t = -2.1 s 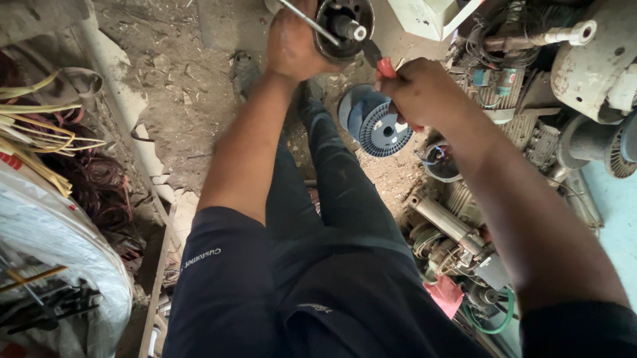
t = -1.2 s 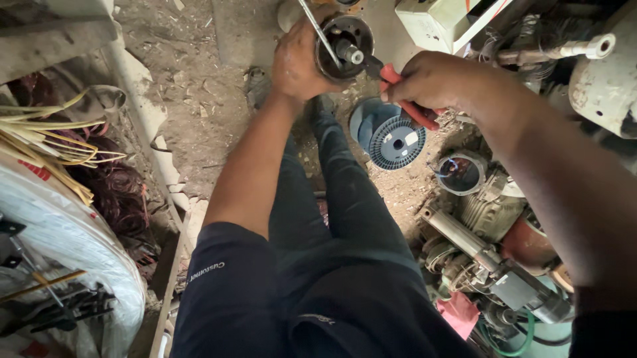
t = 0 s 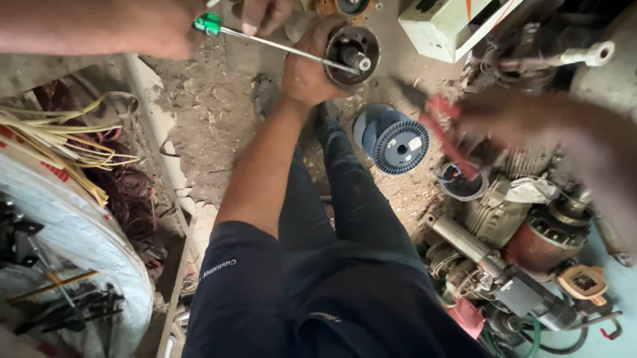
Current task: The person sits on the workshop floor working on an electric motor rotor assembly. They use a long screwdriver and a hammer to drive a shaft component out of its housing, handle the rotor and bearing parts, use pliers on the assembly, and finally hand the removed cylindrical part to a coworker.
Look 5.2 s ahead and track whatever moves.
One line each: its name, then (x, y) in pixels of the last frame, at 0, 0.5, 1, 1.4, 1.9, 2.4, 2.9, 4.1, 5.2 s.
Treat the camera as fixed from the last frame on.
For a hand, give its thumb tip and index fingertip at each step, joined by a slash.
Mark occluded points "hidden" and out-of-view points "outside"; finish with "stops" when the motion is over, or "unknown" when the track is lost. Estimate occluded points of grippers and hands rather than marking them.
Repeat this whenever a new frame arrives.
red-handled pliers: (440, 119) (382, 174) (369, 17) (362, 13) (353, 7) (345, 0) outside stops
cylindrical metal motor housing with shaft: (351, 55) (343, 56) (327, 60) (325, 64) (316, 64) (310, 56) (317, 53) stops
left hand: (357, 84)/(338, 18) (351, 87)/(333, 20) (339, 93)/(316, 24) (333, 95)/(303, 32) (322, 91)/(284, 31) (323, 88)/(299, 23) (323, 88)/(299, 20) (329, 87)/(303, 18) (328, 87)/(300, 15)
right hand: (447, 135)/(452, 150) (379, 187)/(372, 173) (354, 13)/(361, 6) (347, 12)/outside (342, 12)/outside (334, 13)/outside (341, 12)/(355, 1) stops

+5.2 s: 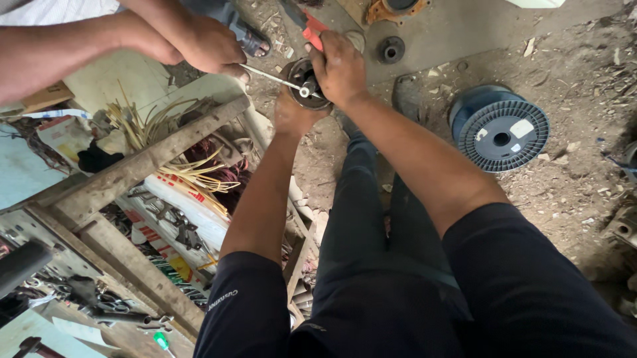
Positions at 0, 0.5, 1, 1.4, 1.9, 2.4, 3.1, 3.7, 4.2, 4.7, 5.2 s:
cylindrical metal motor housing with shaft: (308, 85) (308, 84) (310, 85) (309, 85) (311, 85) (314, 85) (313, 86) (313, 79) (310, 83) (313, 84) (322, 89)
left hand: (335, 106)/(293, 59) (336, 105)/(291, 59) (336, 106)/(293, 61) (335, 106)/(293, 61) (334, 105)/(294, 62) (337, 106)/(296, 64) (336, 105)/(296, 64) (336, 103)/(296, 62) (336, 104)/(293, 68) (337, 104)/(294, 63) (348, 96)/(290, 68)

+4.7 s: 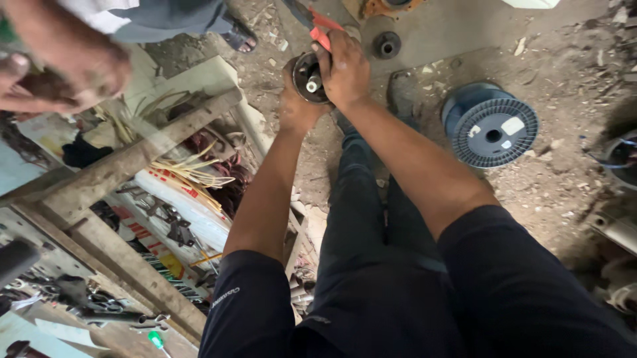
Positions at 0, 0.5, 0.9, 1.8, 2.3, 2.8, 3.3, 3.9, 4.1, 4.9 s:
red-handled pliers: (318, 25) (314, 26) (367, 64) (197, 344) outside hidden hidden hidden hidden hidden
cylindrical metal motor housing with shaft: (313, 79) (323, 83) (318, 58) (318, 58) (318, 58) (318, 58) (318, 58) (302, 37) (308, 48) (305, 54)
left hand: (338, 99)/(295, 56) (351, 91)/(292, 61) (349, 133)/(310, 107) (191, 349)/outside (291, 239)/(298, 235) (464, 208)/(464, 190) (406, 153)/(404, 156) (345, 58)/(276, 47) (349, 57)/(282, 51) (312, 83)/(270, 48)
right hand: (315, 45)/(327, 34) (306, 38)/(312, 30) (367, 79)/(362, 46) (408, 142)/(407, 119) (432, 117)/(432, 100) (525, 103)/(516, 101) (375, 77)/(340, 22) (317, 54)/(285, 20) (322, 68)/(285, 25) (318, 69)/(277, 26)

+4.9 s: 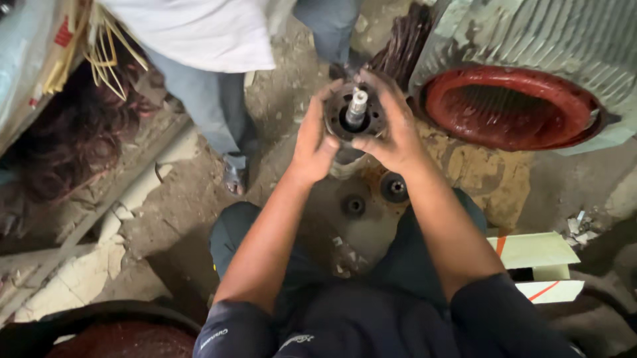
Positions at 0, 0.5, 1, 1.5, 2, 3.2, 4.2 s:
left hand: (336, 139)/(334, 82) (318, 96)/(338, 76) (316, 102)/(335, 80) (316, 102)/(334, 83) (317, 100)/(335, 81) stops
right hand: (343, 144)/(370, 75) (394, 88)/(369, 76) (379, 100)/(367, 78) (381, 100)/(373, 81) (381, 94)/(374, 79) (320, 124)/(382, 70) (322, 120)/(383, 69)

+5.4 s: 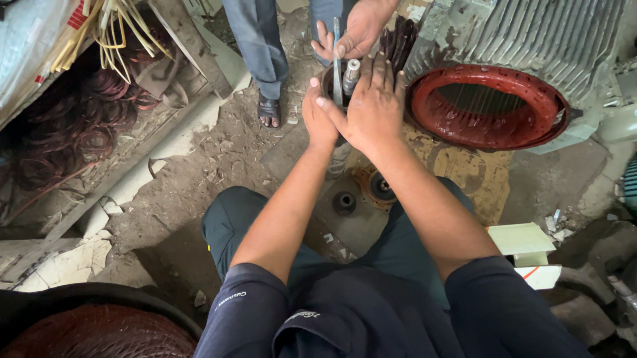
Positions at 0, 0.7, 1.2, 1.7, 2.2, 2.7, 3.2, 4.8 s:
cylindrical metal motor housing with shaft: (341, 97) (340, 111) (348, 99) (342, 110) (341, 110) (341, 112) (341, 111) (335, 102)
left hand: (315, 82)/(332, 76) (312, 75)/(336, 70) (319, 86)/(325, 78) (318, 78)/(335, 74) (319, 79)/(339, 76) (318, 79)/(335, 75) (318, 81)/(335, 78) (360, 34)/(361, 10)
right hand: (320, 100)/(371, 57) (318, 107)/(365, 55) (330, 115)/(354, 55) (322, 127)/(365, 54) (325, 128)/(365, 54) (325, 128)/(364, 54) (324, 128)/(362, 58) (365, 59)/(384, 33)

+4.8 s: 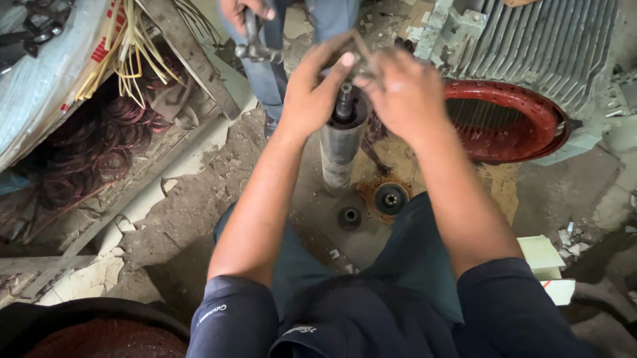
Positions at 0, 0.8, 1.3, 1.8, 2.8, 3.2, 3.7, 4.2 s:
cylindrical metal motor housing with shaft: (341, 139) (341, 139) (335, 128) (330, 119) (342, 135) (349, 133) (339, 125) (340, 121)
thin metal retaining ring: (360, 52) outside hidden hidden hidden hidden hidden hidden
left hand: (347, 60)/(349, 39) outside outside (80, 96)/(81, 63) (322, 129)/(321, 115) (326, 125)/(324, 109) (320, 144)/(321, 105) (329, 136)/(324, 97)

